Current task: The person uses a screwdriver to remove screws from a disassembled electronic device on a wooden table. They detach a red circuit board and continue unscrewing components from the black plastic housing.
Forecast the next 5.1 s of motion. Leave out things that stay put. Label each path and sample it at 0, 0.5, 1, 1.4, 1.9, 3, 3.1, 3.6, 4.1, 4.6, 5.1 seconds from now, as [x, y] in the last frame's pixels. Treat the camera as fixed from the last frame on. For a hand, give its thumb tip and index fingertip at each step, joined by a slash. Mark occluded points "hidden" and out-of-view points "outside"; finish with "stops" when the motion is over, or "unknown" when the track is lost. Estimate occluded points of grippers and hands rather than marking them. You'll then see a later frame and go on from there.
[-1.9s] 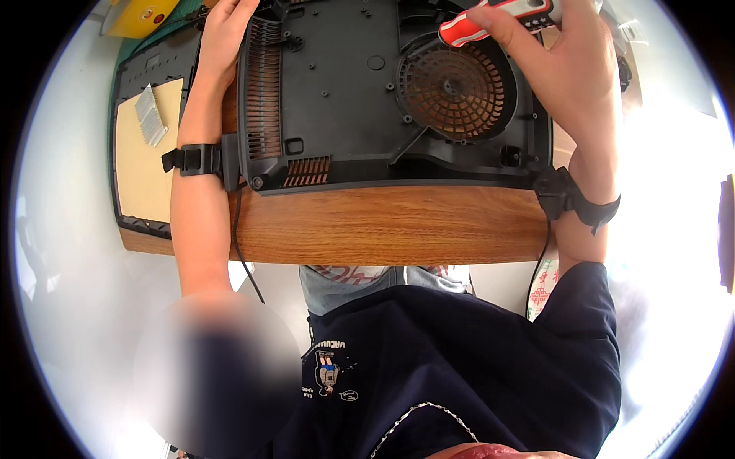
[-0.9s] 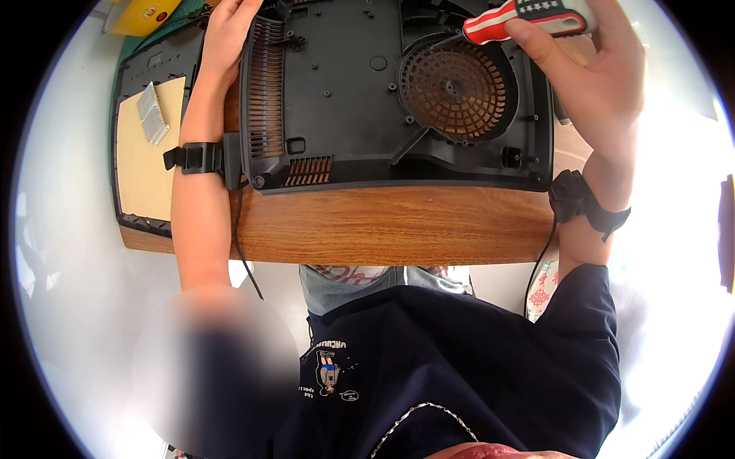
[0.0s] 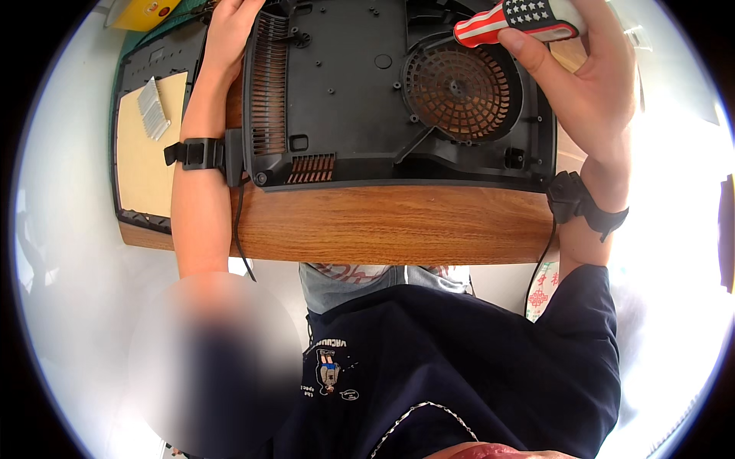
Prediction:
stars-and-stripes screwdriver: [502, 22] [507, 20] [495, 36] [501, 18] [486, 25] [491, 21] [485, 18] [524, 35] [522, 23] [512, 21] [500, 64]
right hand: [517, 34]/outside [507, 5]/outside [508, 51]/[509, 14] [509, 16]/outside [489, 35]/outside [488, 34]/outside [479, 33]/outside outside outside outside [483, 49]/[500, 39]

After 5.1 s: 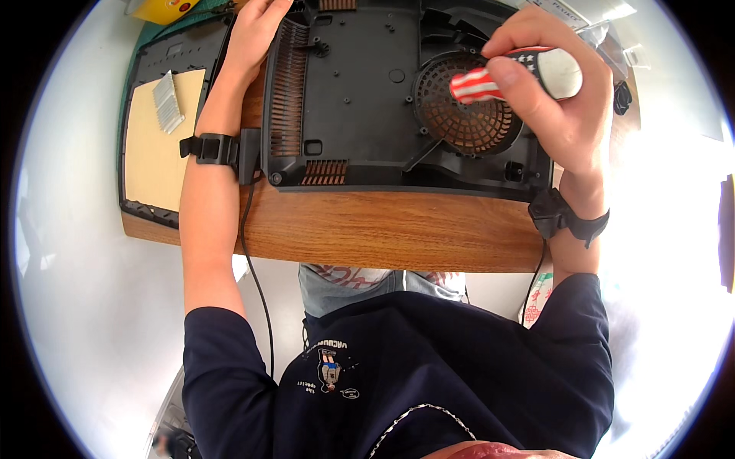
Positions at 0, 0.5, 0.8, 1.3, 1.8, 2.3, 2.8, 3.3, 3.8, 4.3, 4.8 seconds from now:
stars-and-stripes screwdriver: [500, 79] [512, 61] [528, 48] [507, 65] [470, 112] [504, 89] [489, 91] [484, 100] [491, 88] [582, 76] [599, 82]
left hand: outside/[290, 2] outside/[288, 4] outside/[285, 6] outside/[289, 4] outside/[287, 2] outside/[289, 3] outside/[288, 2] outside outside/[290, 1] outside/[292, 2] outside
right hand: [485, 66]/[500, 57] [525, 28]/[516, 35] [530, 20]/[541, 30] [472, 52]/[494, 44] [446, 117]/[458, 92] [486, 78]/[509, 62] [479, 83]/[494, 65] [462, 105]/[472, 87] [491, 57]/[488, 57] [659, 75]/[611, 46] [623, 51]/[615, 57]

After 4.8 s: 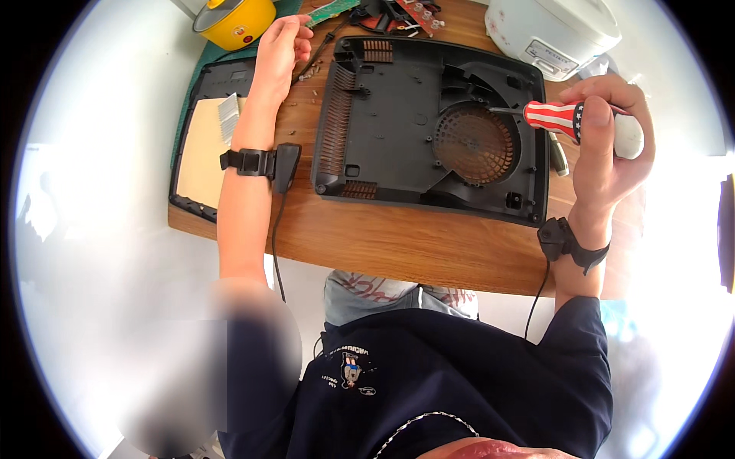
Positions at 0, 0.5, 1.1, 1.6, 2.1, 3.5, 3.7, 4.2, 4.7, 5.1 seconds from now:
stars-and-stripes screwdriver: [566, 119] [583, 132] [629, 141] [654, 155] [649, 159] [615, 118] [600, 106] [557, 75] [547, 74] [546, 76]
small metal screw: hidden hidden hidden [382, 65] [483, 130] [528, 94] hidden hidden hidden hidden
left hand: [293, 21]/[309, 20] [304, 94]/[302, 87] [305, 92]/[302, 85] [374, 53]/[373, 34] [474, 135]/[482, 93] [527, 95]/[535, 80] [533, 74]/[537, 61] [522, 91]/[532, 82] [514, 92]/[526, 83] [514, 92]/[525, 84]
right hand: [582, 90]/[583, 95] [589, 105]/[595, 102] [650, 112]/[647, 121] unknown

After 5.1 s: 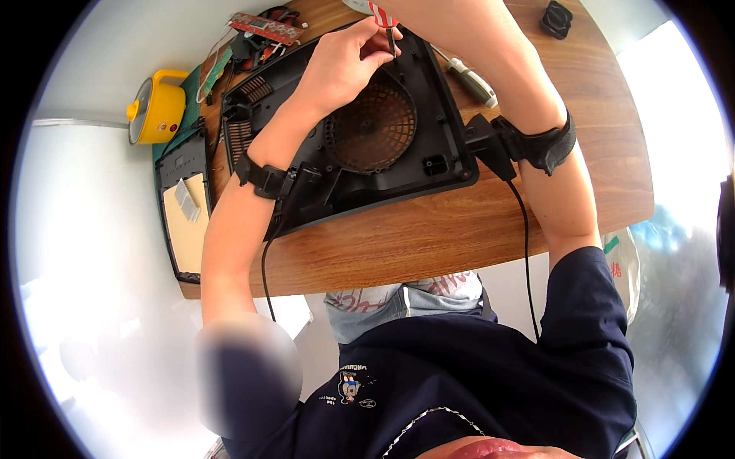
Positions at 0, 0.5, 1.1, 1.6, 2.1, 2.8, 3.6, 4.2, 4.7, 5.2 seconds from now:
stars-and-stripes screwdriver: [385, 17] [377, 24] [395, 53] [376, 19] [364, 15] [366, 20] [351, 26] [362, 17] [347, 11] [373, 16]
small metal screw: hidden hidden hidden [389, 62] [367, 67] [369, 69] [357, 73] [371, 69] [367, 71] hidden
left hand: [389, 53]/[395, 37] [386, 56]/[392, 40] [353, 59]/[352, 43] [207, 114]/[213, 106] [214, 121]/[220, 110] [232, 125]/[230, 110] [234, 125]/[232, 110] [228, 92]/[227, 79] [380, 49]/[384, 31] [393, 61]/[394, 53]

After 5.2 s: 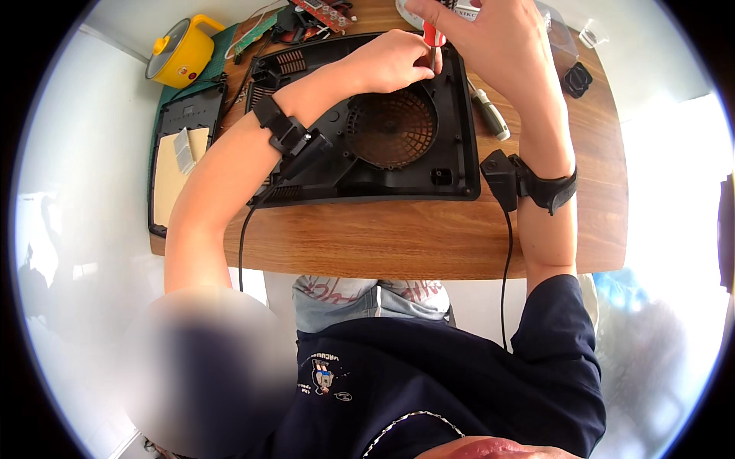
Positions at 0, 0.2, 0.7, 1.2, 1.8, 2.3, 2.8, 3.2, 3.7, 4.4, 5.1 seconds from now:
left hand: [430, 74]/[432, 68] [431, 74]/[432, 67] [429, 72]/[431, 65] [432, 73]/[433, 65] [435, 74]/[430, 68] [437, 76]/[430, 69] [439, 75]/[428, 68] [440, 77]/[427, 69] [442, 85]/[430, 81] [436, 80]/[434, 82] [436, 82]/[435, 82]

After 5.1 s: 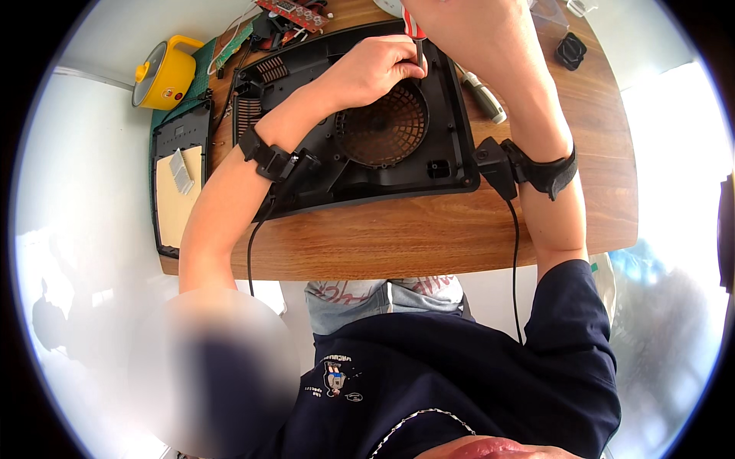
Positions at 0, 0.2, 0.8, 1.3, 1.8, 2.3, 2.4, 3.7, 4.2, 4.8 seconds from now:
stars-and-stripes screwdriver: [413, 23] [419, 22] [422, 31] [427, 31] [425, 33] [427, 36] [426, 37] [421, 44] [423, 40] [424, 37]
left hand: [419, 69]/[418, 68] [421, 69]/[420, 70] [422, 73]/[421, 74] [415, 67]/[424, 75] [403, 65]/[418, 72] [408, 70]/[420, 77] [410, 71]/[421, 78] [410, 74]/[424, 80] [411, 74]/[421, 80] [406, 70]/[419, 64]

